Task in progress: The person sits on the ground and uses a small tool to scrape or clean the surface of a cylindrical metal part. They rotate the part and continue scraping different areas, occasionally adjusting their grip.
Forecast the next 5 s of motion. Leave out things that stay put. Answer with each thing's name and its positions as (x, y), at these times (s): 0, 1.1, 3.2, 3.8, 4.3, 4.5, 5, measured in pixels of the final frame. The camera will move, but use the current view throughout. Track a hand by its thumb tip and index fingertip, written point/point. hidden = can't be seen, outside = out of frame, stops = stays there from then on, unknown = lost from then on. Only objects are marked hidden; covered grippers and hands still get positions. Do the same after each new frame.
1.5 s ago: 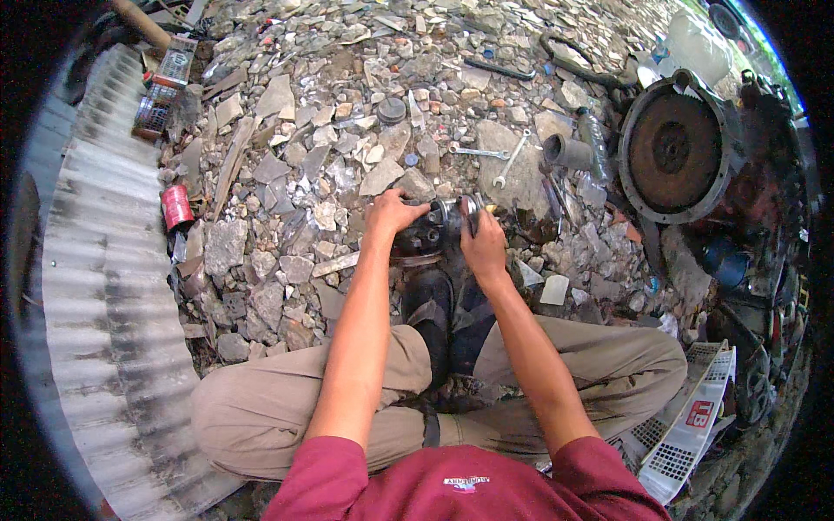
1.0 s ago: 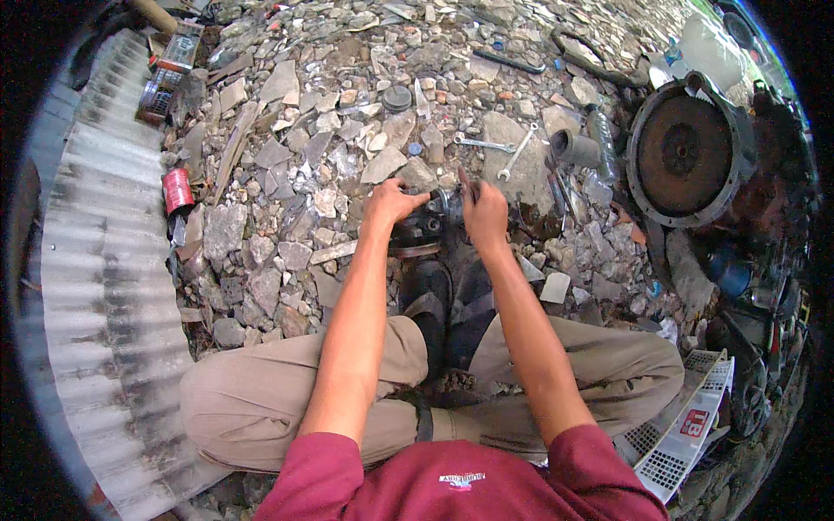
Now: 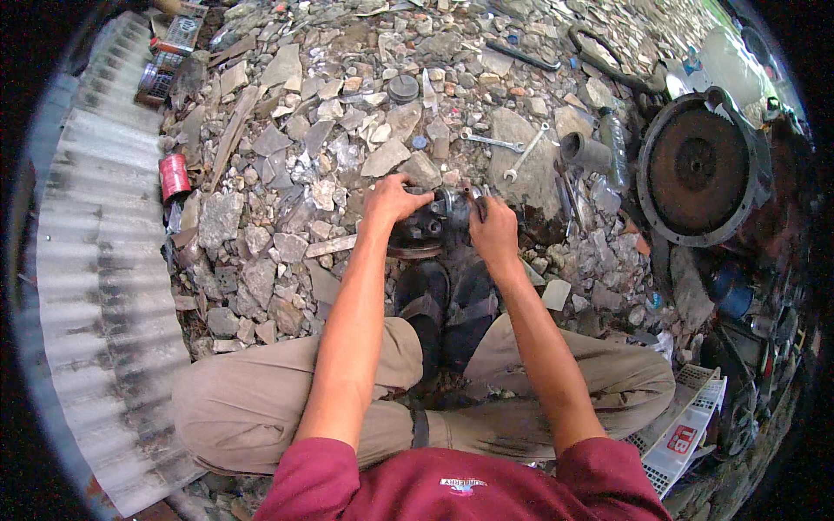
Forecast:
small dark scraping tool: (476, 203) (481, 201) (487, 182) (488, 202) (493, 179) (489, 212) (486, 203)
right hand: (473, 197)/(481, 199) (477, 197)/(483, 201) (484, 192)/(493, 196) (479, 193)/(491, 199) (483, 182)/(495, 185) (480, 206)/(492, 207) (479, 205)/(491, 204)

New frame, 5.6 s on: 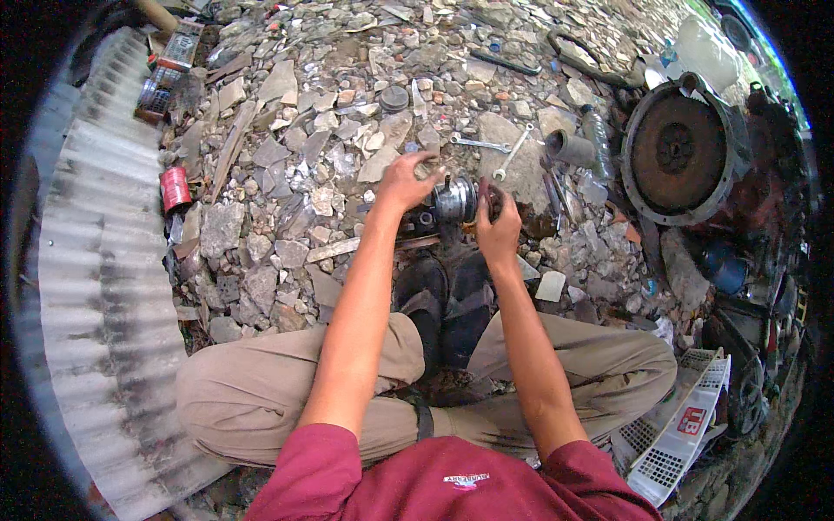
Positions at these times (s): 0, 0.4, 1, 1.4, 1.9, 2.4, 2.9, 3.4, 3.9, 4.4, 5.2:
small dark scraping tool: (490, 199) (475, 196) (473, 187) (474, 193) (473, 214) (476, 190) (476, 181) (474, 200) (473, 214) (474, 192) (476, 185)
left hand: (444, 173)/(429, 160) (452, 178)/(443, 175) (460, 187)/(451, 182) stops
right hand: (485, 199)/(493, 191) (468, 196)/(479, 191) (463, 186)/(472, 185) (465, 189)/(475, 187) (468, 204)/(476, 206) (470, 190)/(479, 192) (470, 181)/(480, 187) (467, 191)/(476, 195) (466, 204)/(474, 207) (468, 187)/(477, 192) (463, 184)/(475, 185)

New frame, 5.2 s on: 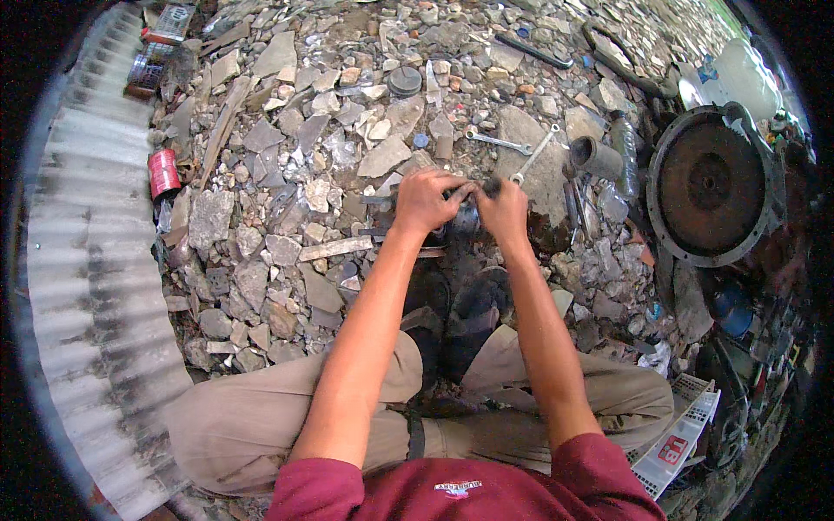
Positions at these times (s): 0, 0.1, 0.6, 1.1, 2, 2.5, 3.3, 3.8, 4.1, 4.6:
small dark scraping tool: (490, 188) (491, 175) (491, 188) (516, 172) (487, 194) (487, 181) (486, 182) (485, 205) (483, 183) (485, 209)
left hand: (473, 189)/(464, 181) (477, 189)/(469, 181) (475, 191)/(467, 183) (475, 198)/(464, 186) (478, 182)/(450, 185) (480, 175)/(450, 180) (479, 171)/(448, 178) stops
right hand: (476, 185)/(488, 187) (477, 179)/(491, 180) (478, 188)/(491, 186) (508, 163)/(511, 170) (480, 197)/(489, 191) (483, 186)/(491, 181) (481, 183)/(489, 176) (479, 197)/(485, 188) (478, 185)/(485, 177) (478, 199)/(484, 192)

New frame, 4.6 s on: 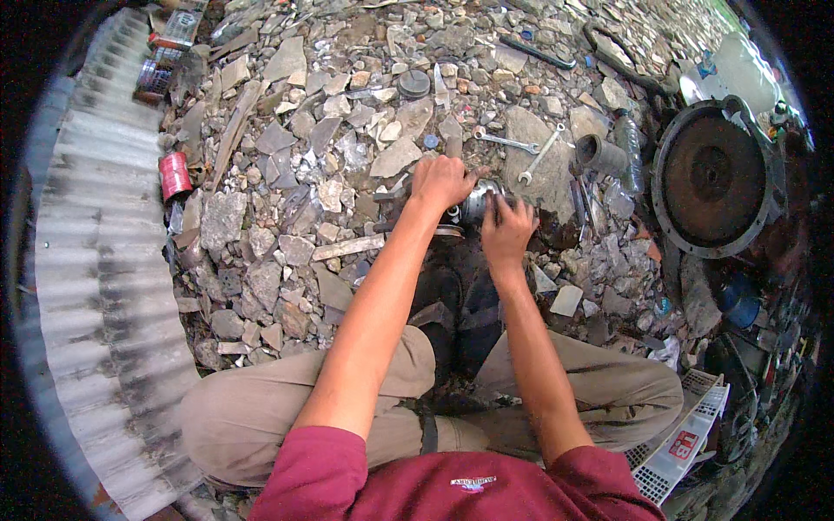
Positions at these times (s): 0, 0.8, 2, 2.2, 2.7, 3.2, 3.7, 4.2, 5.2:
small dark scraping tool: (495, 207) (494, 212) (497, 199) (498, 189) (493, 202) (494, 195) (500, 171) (496, 198) (499, 177)
right hand: (488, 198)/(494, 190) (488, 207)/(493, 196) (490, 194)/(502, 190) (492, 186)/(503, 185) (487, 194)/(496, 190) (489, 191)/(499, 191) (491, 178)/(506, 175) (488, 193)/(502, 190) (487, 179)/(502, 176)

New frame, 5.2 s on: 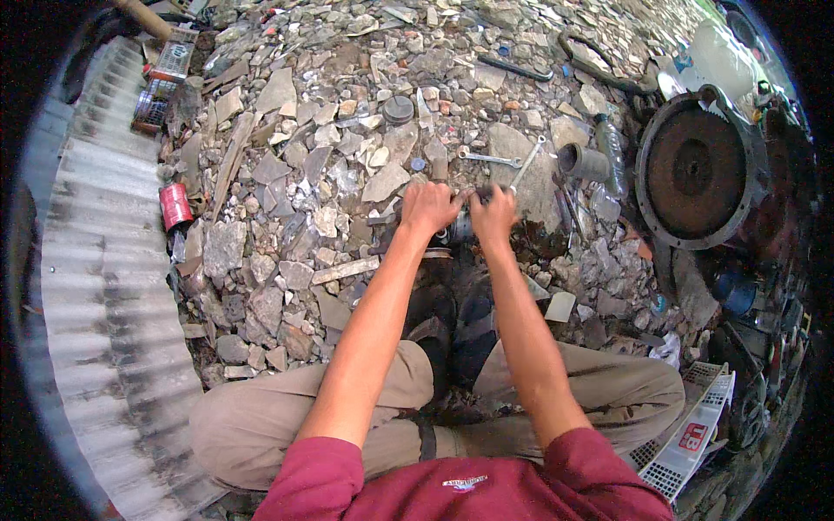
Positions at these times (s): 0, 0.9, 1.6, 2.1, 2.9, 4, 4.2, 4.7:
small dark scraping tool: (482, 194) (481, 200) (484, 207) (483, 204) (480, 203) (483, 181) (528, 189) (516, 222)
right hand: (471, 198)/(485, 193) (472, 198)/(486, 195) (474, 202)/(488, 202) (474, 202)/(489, 197) (473, 196)/(487, 196) (484, 176)/(495, 178) (516, 177)/(517, 183) (508, 218)/(514, 211)

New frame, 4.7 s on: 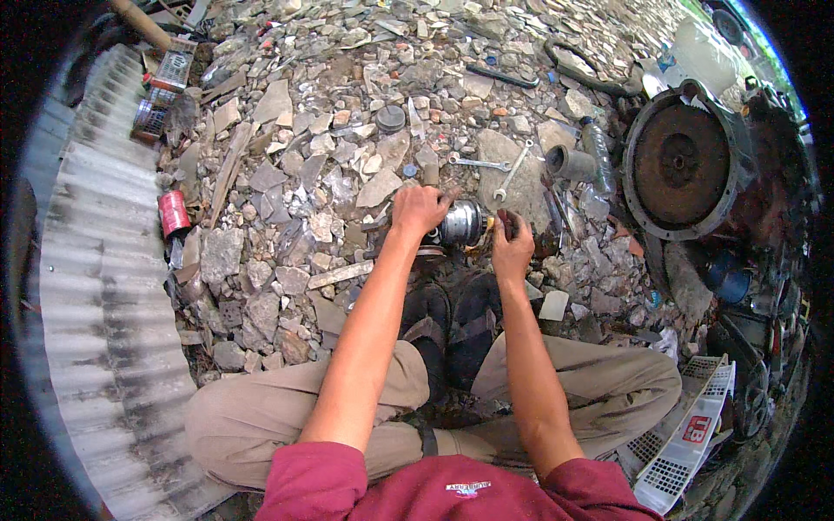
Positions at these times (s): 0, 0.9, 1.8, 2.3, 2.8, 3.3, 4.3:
small dark scraping tool: (507, 223) (472, 210) (474, 213) (467, 230) (473, 205) stops
right hand: (498, 219)/(505, 213) (466, 209)/(474, 205) (466, 213)/(474, 213) (461, 225)/(470, 218) (465, 207)/(474, 203) (465, 202)/(473, 201) (460, 208)/(467, 202)

